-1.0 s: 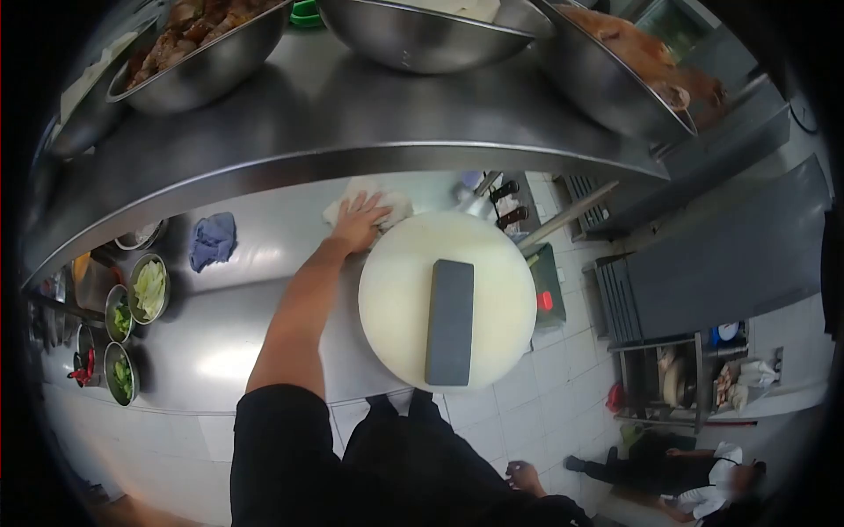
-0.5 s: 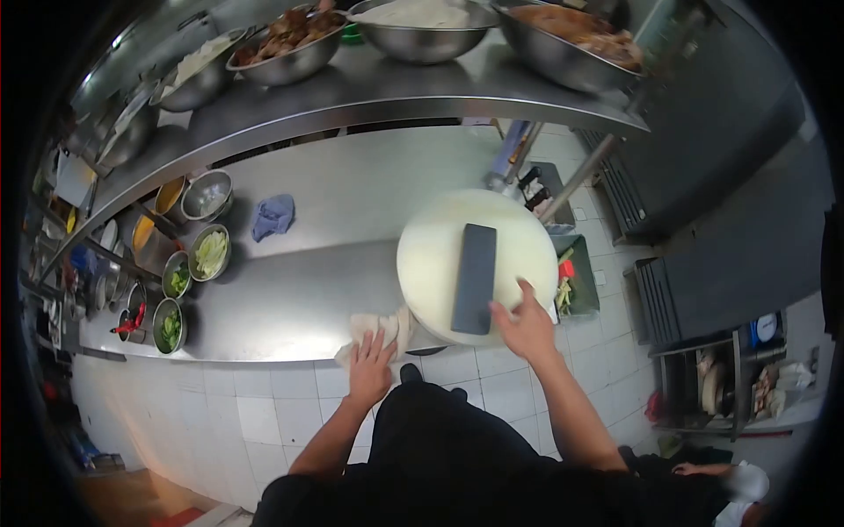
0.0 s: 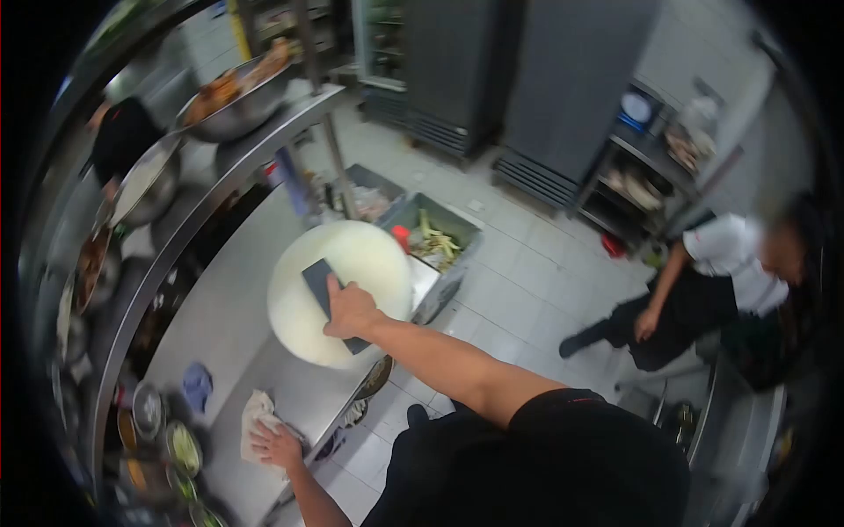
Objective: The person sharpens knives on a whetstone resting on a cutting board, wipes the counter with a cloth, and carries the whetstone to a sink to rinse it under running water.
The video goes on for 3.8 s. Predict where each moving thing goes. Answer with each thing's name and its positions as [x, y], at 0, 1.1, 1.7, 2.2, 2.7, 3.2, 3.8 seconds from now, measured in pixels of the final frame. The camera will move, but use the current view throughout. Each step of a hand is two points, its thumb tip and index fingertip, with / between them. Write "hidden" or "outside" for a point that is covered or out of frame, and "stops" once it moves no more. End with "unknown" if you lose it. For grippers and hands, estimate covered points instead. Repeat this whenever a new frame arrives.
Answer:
dark gray rectangular whetstone: [335, 306] [605, 419] [660, 458] [690, 434] [707, 472] [700, 507] outside
left hand: [279, 421]/[256, 414] [566, 408]/[569, 392] [690, 452]/[678, 460] [717, 430]/[703, 441] [729, 472]/[715, 479] [717, 510]/[708, 516] outside
right hand: [332, 326]/[338, 271] [620, 432]/[630, 416] [673, 465]/[687, 469] [704, 476]/[705, 476] [709, 517]/[706, 520] [712, 521]/[717, 523] outside

